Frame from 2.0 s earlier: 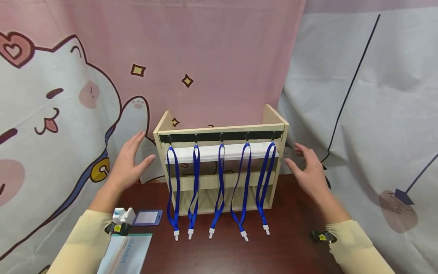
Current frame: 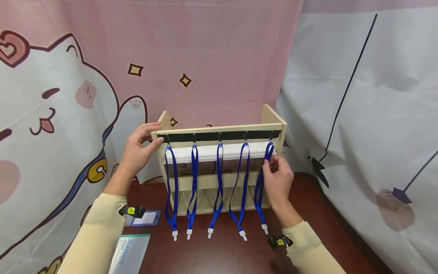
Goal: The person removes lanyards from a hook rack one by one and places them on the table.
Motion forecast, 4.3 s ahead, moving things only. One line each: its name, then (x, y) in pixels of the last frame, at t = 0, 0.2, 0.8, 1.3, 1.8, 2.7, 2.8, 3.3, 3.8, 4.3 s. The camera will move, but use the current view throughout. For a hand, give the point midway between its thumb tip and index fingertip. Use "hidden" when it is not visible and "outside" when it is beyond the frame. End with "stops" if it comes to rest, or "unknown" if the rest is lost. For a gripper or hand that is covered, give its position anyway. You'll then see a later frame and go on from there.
blue lanyard with white clip: (261, 183) (261, 183) (265, 183) (278, 182) (297, 168) (294, 151) (294, 151) (290, 148) (291, 151) (292, 161)
right hand: (273, 161) (273, 161) (277, 156) (294, 146) (315, 139) (305, 119) (304, 117) (300, 113) (299, 121) (297, 134)

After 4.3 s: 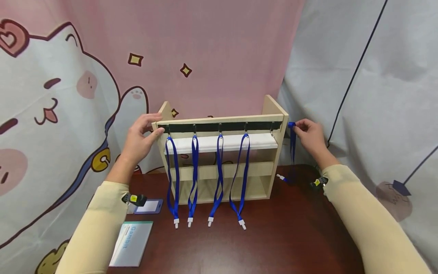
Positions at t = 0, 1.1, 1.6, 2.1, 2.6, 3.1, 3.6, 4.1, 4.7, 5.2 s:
blue lanyard with white clip: (293, 154) (290, 164) (291, 170) (292, 174) (292, 176) (294, 177) (294, 181) stops
right hand: (300, 126) (292, 149) (293, 162) (296, 170) (296, 174) (295, 175) (298, 170) (297, 163) (260, 162) (247, 161)

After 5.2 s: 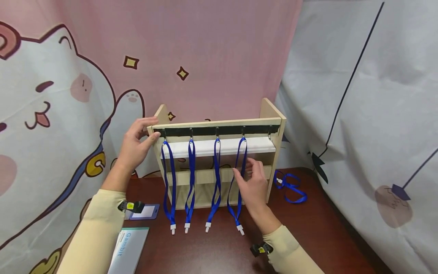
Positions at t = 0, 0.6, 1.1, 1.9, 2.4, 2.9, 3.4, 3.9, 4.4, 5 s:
blue lanyard with white clip: (237, 183) (235, 183) (235, 183) (245, 185) (259, 181) (281, 173) (302, 178) (320, 172) (329, 178) (316, 188)
right hand: (245, 165) (244, 164) (244, 163) (254, 156) (269, 150) (295, 146) (318, 144) (339, 143) (347, 144) (330, 158)

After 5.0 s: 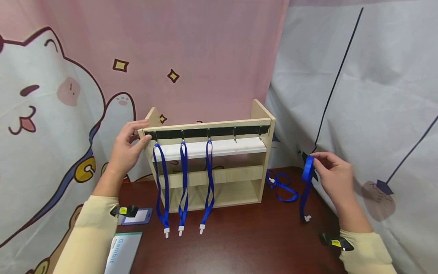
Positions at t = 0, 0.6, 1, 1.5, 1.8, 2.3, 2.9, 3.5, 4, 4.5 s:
blue lanyard with white clip: (307, 186) (305, 195) (305, 199) (301, 206) (297, 208) (296, 211) (295, 213) (292, 213) (300, 217) (300, 217)
right hand: (318, 156) (317, 169) (314, 176) (303, 185) (298, 190) (295, 198) (297, 203) (295, 203) (283, 189) (239, 174)

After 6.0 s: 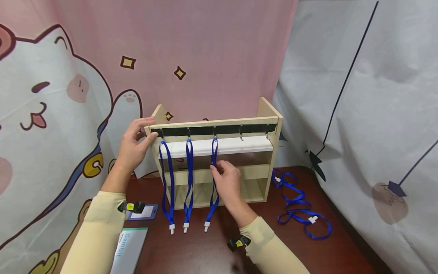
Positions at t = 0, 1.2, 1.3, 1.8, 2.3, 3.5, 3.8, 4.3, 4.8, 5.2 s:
blue lanyard with white clip: (215, 183) (222, 185) (225, 185) (241, 179) (252, 178) (266, 188) (270, 193) (269, 203) (262, 208) (259, 215)
right hand: (216, 167) (226, 156) (228, 154) (243, 148) (260, 145) (272, 159) (275, 163) (270, 173) (258, 181) (253, 190)

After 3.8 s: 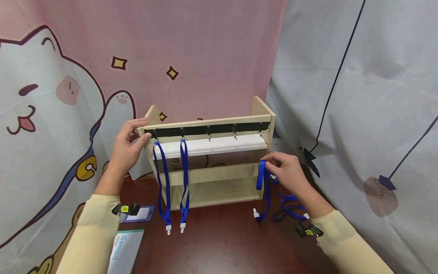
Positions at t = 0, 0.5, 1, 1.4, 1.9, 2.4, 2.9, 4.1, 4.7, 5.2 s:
blue lanyard with white clip: (265, 191) (264, 201) (257, 206) (254, 213) (254, 218) (256, 222) (257, 223) (253, 227) stops
right hand: (269, 161) (265, 171) (253, 179) (248, 188) (250, 195) (256, 203) (260, 207) (249, 196) (214, 176) (195, 167)

